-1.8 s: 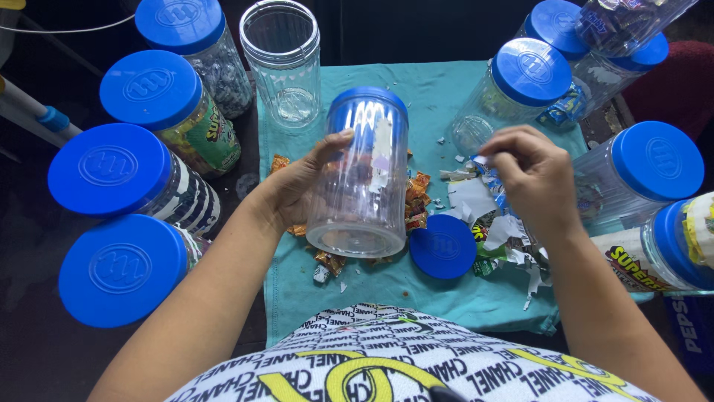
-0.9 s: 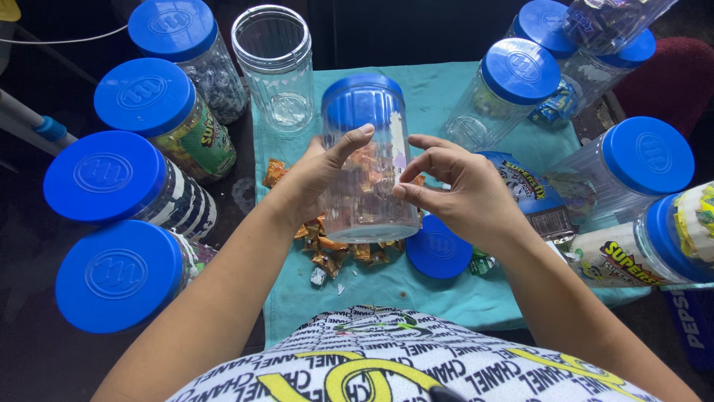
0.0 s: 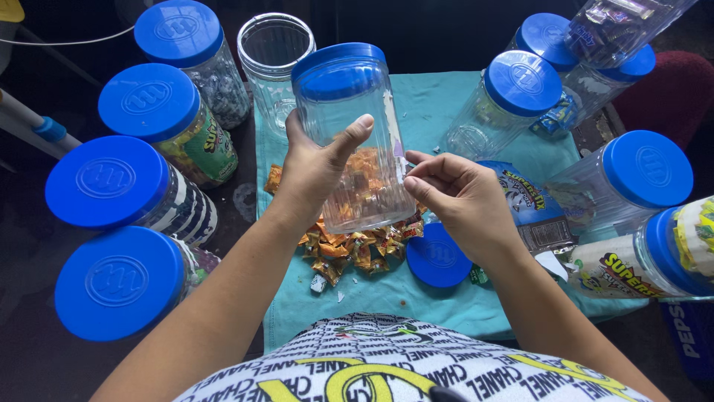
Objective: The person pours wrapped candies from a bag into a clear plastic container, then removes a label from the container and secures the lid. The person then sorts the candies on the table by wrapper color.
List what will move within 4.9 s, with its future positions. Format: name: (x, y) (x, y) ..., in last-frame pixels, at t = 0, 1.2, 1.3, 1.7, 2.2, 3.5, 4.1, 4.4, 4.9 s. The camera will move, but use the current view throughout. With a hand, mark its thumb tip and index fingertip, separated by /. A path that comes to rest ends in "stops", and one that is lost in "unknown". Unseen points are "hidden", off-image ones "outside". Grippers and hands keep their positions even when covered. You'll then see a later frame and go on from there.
clear ribbed plastic jar: (355, 147) (378, 161) (380, 159) (382, 155) (378, 155) (373, 158) (370, 213) (367, 215) (367, 219)
blue plastic lid: (339, 67) (369, 69) (369, 66) (369, 62) (365, 62) (364, 75) (409, 135) (416, 142) (411, 143)
left hand: (371, 124)/(306, 105) (388, 150)/(328, 108) (390, 150)/(332, 108) (389, 148)/(328, 109) (390, 148)/(325, 105) (367, 132)/(339, 123) (380, 159)/(394, 189) (377, 158)/(391, 188) (378, 159)/(391, 195)
right hand: (411, 185)/(407, 178) (422, 114)/(421, 105) (425, 112)/(424, 106) (425, 110)/(426, 105) (422, 111)/(422, 107) (418, 144)/(417, 119) (420, 223)/(398, 213) (412, 221)/(391, 205) (407, 209)/(398, 198)

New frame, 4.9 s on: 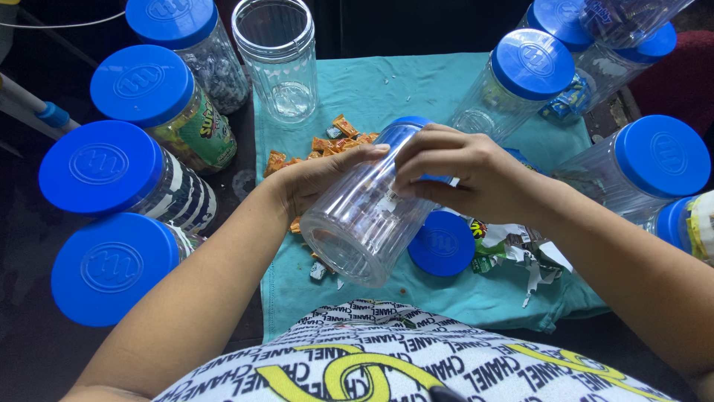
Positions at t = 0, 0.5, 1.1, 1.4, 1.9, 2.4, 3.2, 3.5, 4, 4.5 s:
clear ribbed plastic jar: (368, 208) (361, 215) (357, 206) (359, 204) (365, 197) (367, 210) (388, 185) (385, 186) (392, 188) (393, 199)
blue plastic lid: (415, 130) (418, 146) (407, 137) (401, 133) (411, 131) (421, 145) (427, 115) (425, 117) (432, 115) (440, 126)
thin strip of label tape: hidden hidden hidden hidden hidden hidden (429, 158) (427, 163) (429, 167) (470, 136)
left hand: (380, 146)/(394, 184) (379, 156)/(382, 192) (373, 152)/(370, 192) (374, 151)/(378, 190) (383, 147)/(384, 187) (390, 158)/(386, 194) (400, 138)/(394, 170) (396, 139)/(398, 169) (402, 140)/(400, 167) (409, 157)/(411, 174)
right hand: (409, 198)/(400, 187) (409, 218)/(387, 205) (385, 217)/(387, 197) (410, 168)/(415, 159) (409, 210)/(402, 198) (407, 231)/(405, 213) (426, 179)/(433, 172) (428, 190)/(422, 161) (433, 162)/(437, 163) (488, 115)/(484, 116)

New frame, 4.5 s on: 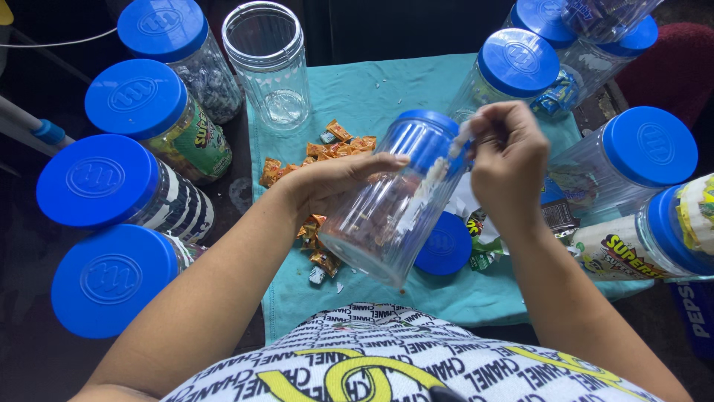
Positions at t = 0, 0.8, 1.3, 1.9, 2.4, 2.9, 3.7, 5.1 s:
clear ribbed plastic jar: (388, 204) (391, 184) (386, 183) (379, 184) (372, 181) (373, 189) (384, 190) (381, 174)
blue plastic lid: (431, 131) (413, 113) (400, 111) (395, 113) (388, 112) (394, 119) (407, 117) (399, 100)
left hand: (401, 162)/(405, 179) (393, 138)/(399, 161) (392, 143)/(387, 148) (384, 141)/(394, 155) (386, 150)/(367, 151) (387, 155)/(373, 153) (395, 157)/(375, 154) (401, 149)/(362, 131)
right hand: (476, 119)/(473, 120) (448, 183)/(448, 166) (421, 181)/(427, 174) (424, 175)/(422, 167) (411, 195)/(412, 180) (417, 183)/(428, 166) (426, 183)/(433, 177) (434, 158)/(435, 150)

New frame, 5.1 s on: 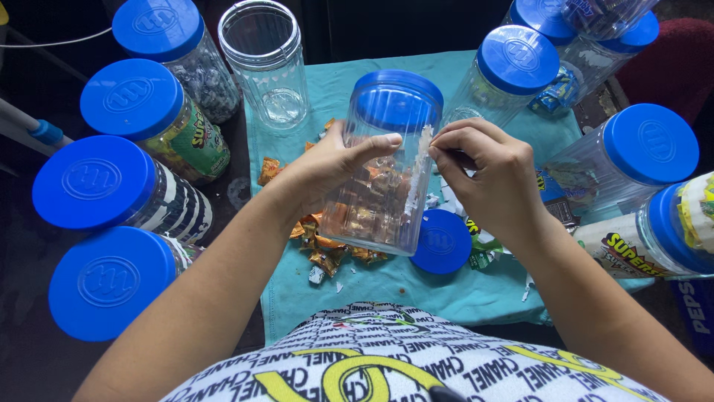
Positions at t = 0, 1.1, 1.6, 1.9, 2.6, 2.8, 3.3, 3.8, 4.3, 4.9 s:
clear ribbed plastic jar: (380, 171) (378, 173) (381, 175) (383, 174) (386, 172) (385, 189) (349, 156) (298, 143) (331, 210) (87, 89)
blue plastic lid: (397, 95) (393, 99) (396, 101) (398, 100) (399, 96) (407, 112) (345, 72) (282, 55) (375, 183) (413, 132)
left hand: (400, 146)/(360, 127) (398, 148)/(374, 137) (395, 147)/(356, 133) (400, 147)/(367, 135) (396, 140)/(371, 134) (402, 156)/(375, 146) (352, 150)/(309, 108) (296, 127)/(260, 78) (340, 264)/(333, 153) (176, 145)/(15, 91)
right hand: (434, 154)/(434, 146) (426, 177)/(438, 164) (435, 163)/(436, 152) (425, 179)/(427, 161) (444, 148)/(451, 141) (468, 111)/(474, 110) (543, 169)/(536, 159) (502, 153)/(498, 139) (362, 192)/(353, 137) (457, 100)/(406, 111)

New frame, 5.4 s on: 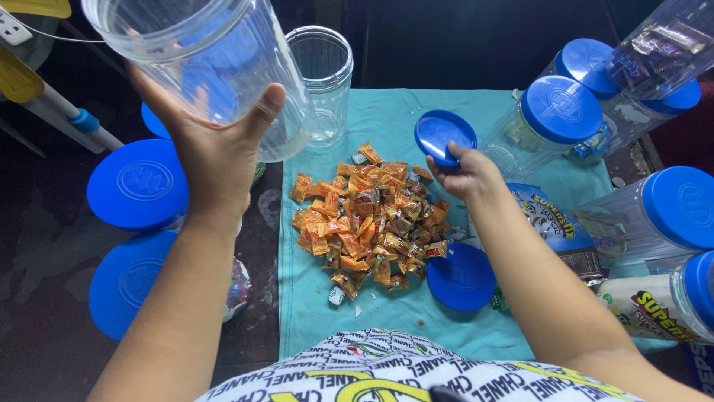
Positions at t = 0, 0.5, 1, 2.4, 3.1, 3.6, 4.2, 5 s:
clear ribbed plastic jar: (218, 65) (405, 58) (406, 68) (398, 98) stops
blue plastic lid: (445, 137) (457, 155) (504, 199) (473, 205) stops
dark blue plastic lid: (461, 277) (461, 277) (461, 277) (512, 233) (522, 224) (510, 230) stops
silver-white wrapped candy: (336, 296) (336, 296) (336, 296) (336, 296) (316, 276) hidden hidden hidden
left hand: (277, 115)/(141, 61) (431, 109)/(356, 27) (412, 107)/(372, 46) (334, 266)/(312, 225) (318, 291)/(321, 271) (316, 263)/(306, 239) (348, 243)/(349, 230) (391, 285)/(400, 250)
right hand: (455, 145)/(451, 156) (463, 158)/(458, 161) (516, 211)/(547, 190) (482, 265)/(504, 207) (475, 244)/(485, 210) (386, 264)/(385, 234) (468, 238)/(460, 233) (401, 308)/(400, 272)

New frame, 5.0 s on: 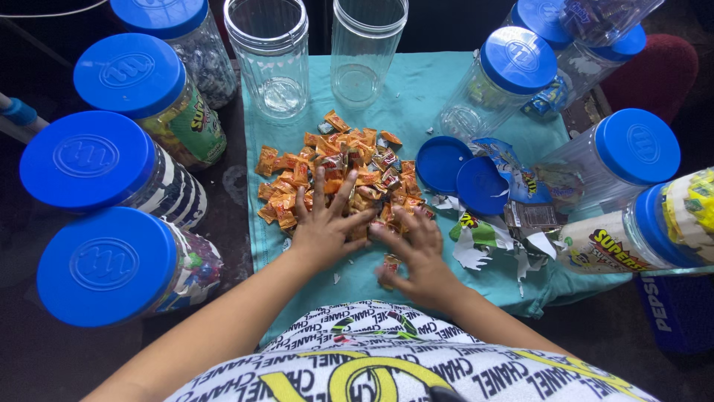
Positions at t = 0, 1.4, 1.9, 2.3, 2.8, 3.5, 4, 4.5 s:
pile of orange and brown wrapped candies: (346, 181) (343, 148) (337, 145) (332, 153) stops
brown and gold wrapped candy: hidden hidden hidden hidden (257, 257) (262, 274) stops
brown and gold wrapped candy: hidden hidden hidden hidden (393, 192) (385, 206) (275, 223) (292, 258)
left hand: (369, 248)/(376, 213) (312, 214)/(276, 178) (298, 157)/(273, 133) (301, 224)/(297, 206) (281, 245)/(279, 236) (306, 242)/(301, 218) (271, 232)/(273, 225) (280, 274)/(286, 253)
right hand: (380, 268)/(377, 233) (326, 198)/(301, 185) (388, 203)/(392, 170) (386, 208)/(380, 201) (392, 194)/(397, 169) (383, 204)/(385, 190) (390, 224)/(388, 205) (377, 247)/(365, 231)

